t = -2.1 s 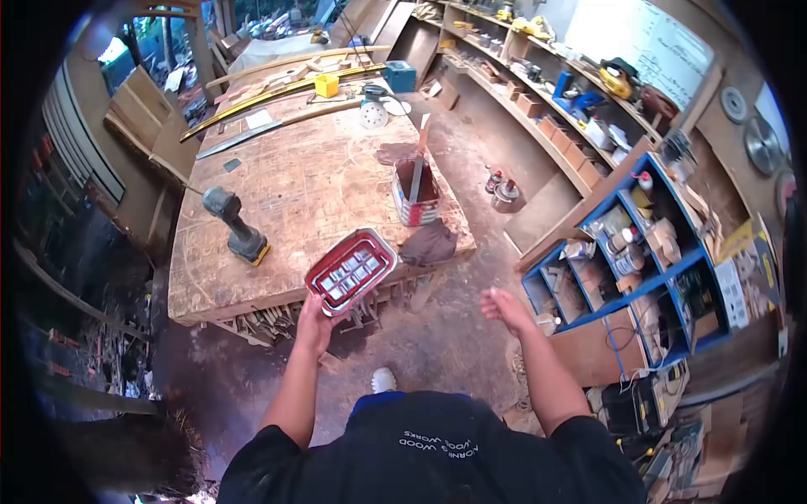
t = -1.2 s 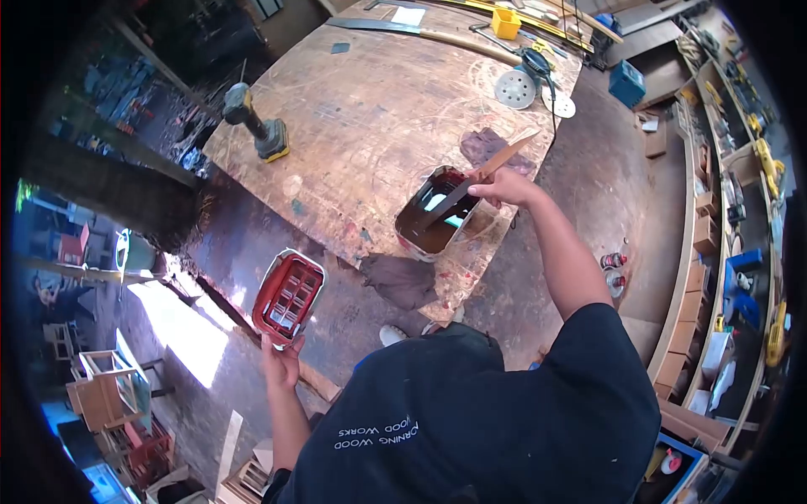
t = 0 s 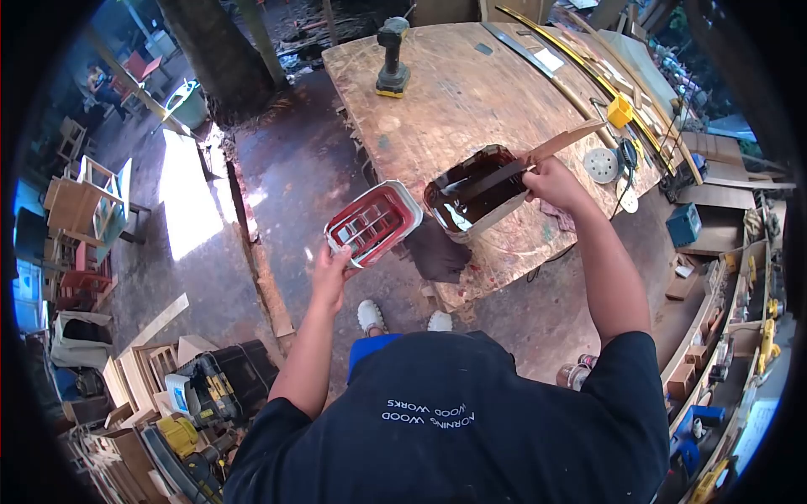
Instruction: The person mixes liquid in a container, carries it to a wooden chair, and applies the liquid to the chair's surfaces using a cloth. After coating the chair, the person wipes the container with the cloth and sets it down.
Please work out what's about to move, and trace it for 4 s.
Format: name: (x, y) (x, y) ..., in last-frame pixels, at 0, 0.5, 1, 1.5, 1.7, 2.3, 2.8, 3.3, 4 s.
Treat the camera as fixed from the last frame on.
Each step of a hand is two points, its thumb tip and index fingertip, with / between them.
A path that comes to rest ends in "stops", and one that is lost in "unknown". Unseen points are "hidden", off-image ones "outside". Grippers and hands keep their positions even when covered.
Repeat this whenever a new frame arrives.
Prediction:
shallow red-stained plastic tray: (373, 224) (387, 180) (414, 175) stops
tall cut-open plastic jug: (477, 190) (470, 177) (495, 157) (489, 149) (483, 146) (477, 143) stops
wooden stirring stick: (526, 160) (525, 150) (552, 127) (542, 86) (530, 76) (506, 66) (504, 63) (510, 71) (475, 60)
left hand: (343, 245)/(343, 234) (360, 186)/(370, 184) (428, 130)/(427, 102) (541, 107)/(550, 93) (531, 104)/(540, 91) (505, 93)/(514, 82) (503, 93)/(511, 83) (499, 99)/(513, 90) (479, 81)/(488, 81)
right hand: (524, 176)/(512, 166) (518, 170)/(516, 174) (541, 147)/(536, 142) (529, 122)/(528, 115) (518, 115)/(507, 97) (506, 107)/(494, 90) (504, 106)/(502, 99) (515, 115)/(510, 106) (503, 111)/(493, 101)

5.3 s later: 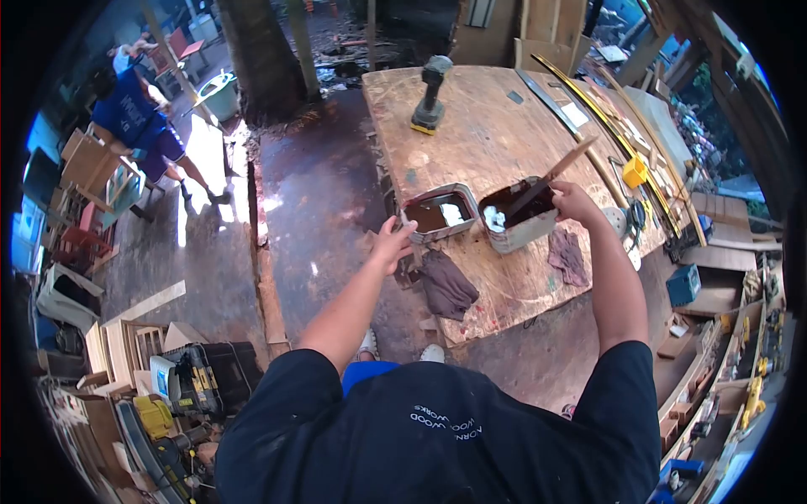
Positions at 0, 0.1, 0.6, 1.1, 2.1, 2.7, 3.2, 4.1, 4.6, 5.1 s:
shallow red-stained plastic tray: (439, 213) (437, 213) (424, 215) (378, 277) (158, 367) (118, 293) (118, 205) (128, 120) (129, 91) (134, 81)
tall cut-open plastic jug: (520, 214) (517, 213) (511, 219) (518, 246) (361, 326) hidden hidden hidden hidden hidden
wooden stirring stick: (552, 175) (548, 174) (540, 183) (557, 233) (382, 324) hidden hidden hidden hidden hidden
left hand: (414, 224)/(396, 220) (416, 228)/(398, 219) (405, 232)/(391, 220) (354, 304)/(342, 285) (175, 388)/(171, 378) (129, 321)/(130, 318) (121, 227)/(126, 225) (127, 136)/(130, 136) (129, 101)/(132, 102) (132, 91)/(134, 93)
right hand: (556, 199)/(547, 189) (553, 194)/(545, 184) (553, 206)/(544, 193) (554, 246)/(549, 234) (235, 338)/(238, 335) (166, 241)/(171, 242) (190, 186)/(198, 188) (153, 104)/(153, 106) (161, 84)/(162, 86) (162, 63)/(163, 67)

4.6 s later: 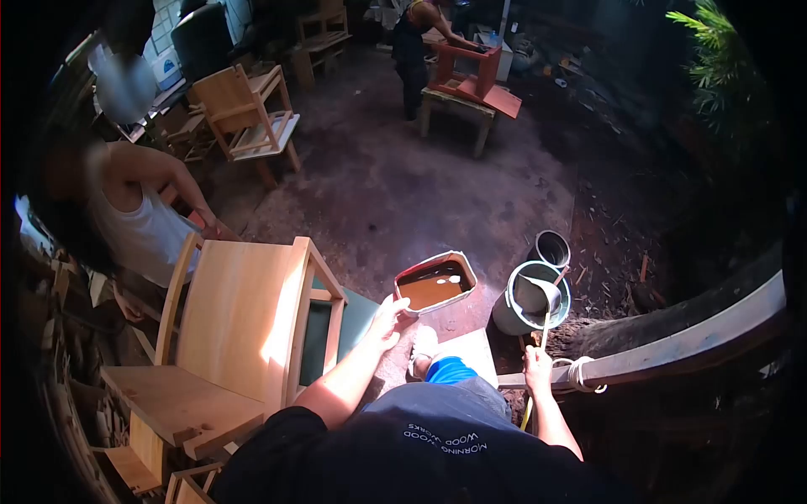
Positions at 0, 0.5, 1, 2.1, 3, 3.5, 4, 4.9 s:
shallow red-stained plastic tray: (435, 283) (421, 147) (383, 99) (316, 61) (284, 46) (263, 52) (260, 56) (275, 49)
left hand: (409, 299)/(411, 291) (405, 158)/(404, 159) (373, 105)/(371, 109) (315, 65)/(311, 70) (284, 47)/(282, 53) (265, 53)/(263, 58) (268, 53)/(265, 59) (282, 44)/(283, 49)
right hand: (527, 348)/(525, 360) (503, 150)/(502, 165) (475, 124)/(478, 129) (341, 57)/(345, 62) (314, 68)/(313, 69) (281, 72)/(280, 73) (254, 86)/(253, 88) (249, 70)/(247, 75)

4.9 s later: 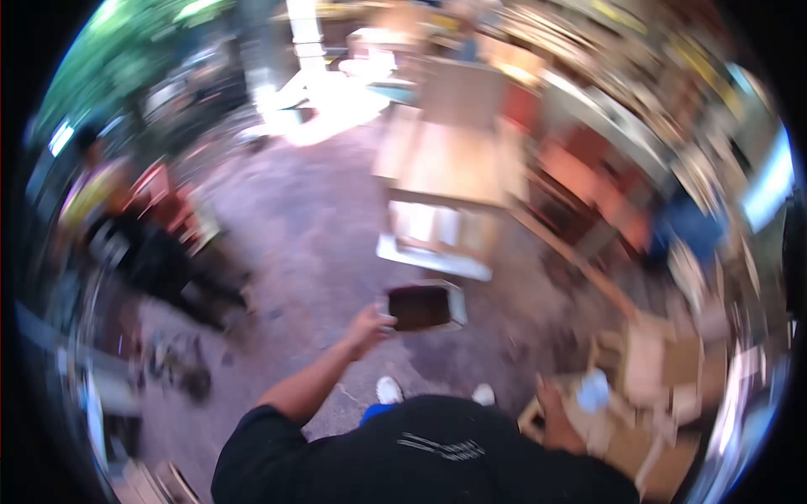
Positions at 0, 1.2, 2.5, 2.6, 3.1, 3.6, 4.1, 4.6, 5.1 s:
shallow red-stained plastic tray: (422, 307) (579, 345) (551, 325) (533, 316) (466, 281) (471, 237) (501, 196) (487, 185) (484, 187)
white cloth: (593, 391) (598, 392) (592, 356) (597, 341) (564, 315) (554, 257) (559, 218) (558, 198) (521, 156)
left hand: (391, 319)/(390, 308) (579, 354)/(574, 345) (535, 341)/(530, 331) (515, 333)/(510, 323) (443, 295)/(438, 287) (455, 253)/(449, 248) (493, 208)/(485, 207) (482, 197)/(471, 198) (485, 203)/(477, 203)
right hand: (538, 376)/(540, 377) (594, 401)/(594, 402) (605, 362)/(605, 352) (606, 346)/(603, 340) (568, 307)/(565, 299) (563, 243)/(554, 241) (566, 201)/(558, 202) (562, 178)/(556, 182) (532, 143)/(524, 142)

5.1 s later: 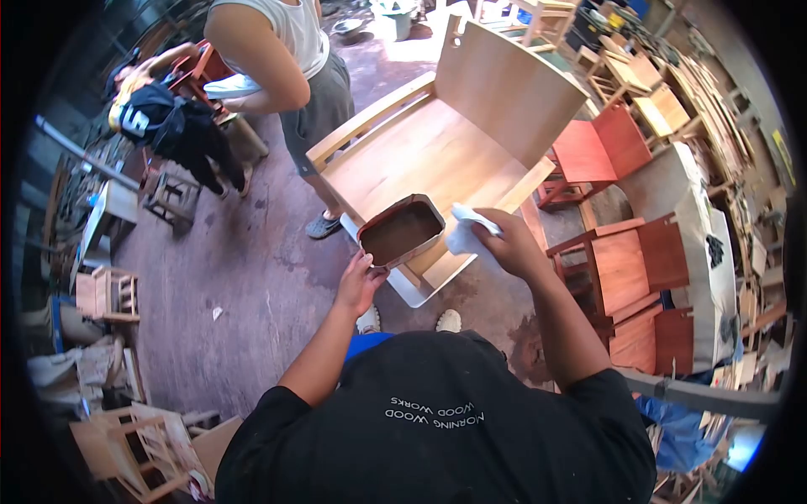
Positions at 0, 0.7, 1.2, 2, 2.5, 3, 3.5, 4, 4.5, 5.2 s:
shallow red-stained plastic tray: (401, 232) (387, 240) (394, 232) (398, 227) (400, 227) (400, 223) (405, 214) stops
white cloth: (468, 229) (396, 232) (430, 210) (442, 212) (451, 207) (438, 200) (508, 193) (523, 193) (475, 240) (520, 197)
left hand: (368, 256)/(374, 246) (370, 261)/(375, 249) (375, 261)/(376, 246) (375, 257)/(375, 244) (373, 257)/(376, 243) (375, 251)/(375, 242) (360, 259)/(360, 256) (375, 335)/(360, 316) (365, 335)/(356, 320) (408, 351)/(393, 340)
right hand: (474, 228)/(473, 214) (401, 223)/(404, 222) (427, 210)/(427, 201) (448, 218)/(444, 210) (459, 209)/(452, 202) (437, 206)/(437, 197) (507, 177)/(503, 172) (527, 202)/(522, 192) (483, 248)/(477, 239) (527, 198)/(523, 194)

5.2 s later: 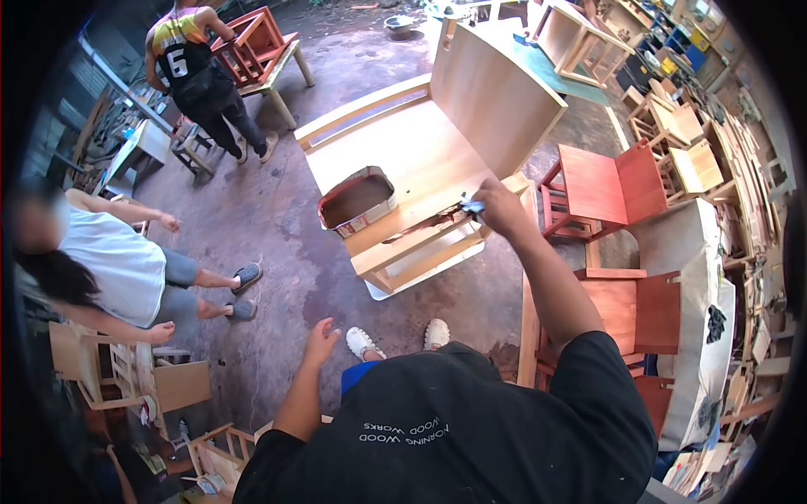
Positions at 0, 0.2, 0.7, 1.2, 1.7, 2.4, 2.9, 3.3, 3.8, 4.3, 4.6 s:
white cloth: (472, 207) (419, 239) (400, 247) (478, 201) (479, 192) (478, 205) (459, 205) (491, 192) (509, 185) (514, 185) (496, 201)
right hand: (478, 209)/(476, 203) (431, 245)/(428, 242) (412, 253)/(410, 250) (484, 206)/(479, 198) (485, 199)/(481, 193) (484, 214)/(480, 205) (466, 210)/(459, 211) (497, 198)/(492, 191) (509, 188)/(505, 183) (518, 190)/(512, 184) (505, 208)/(496, 197)

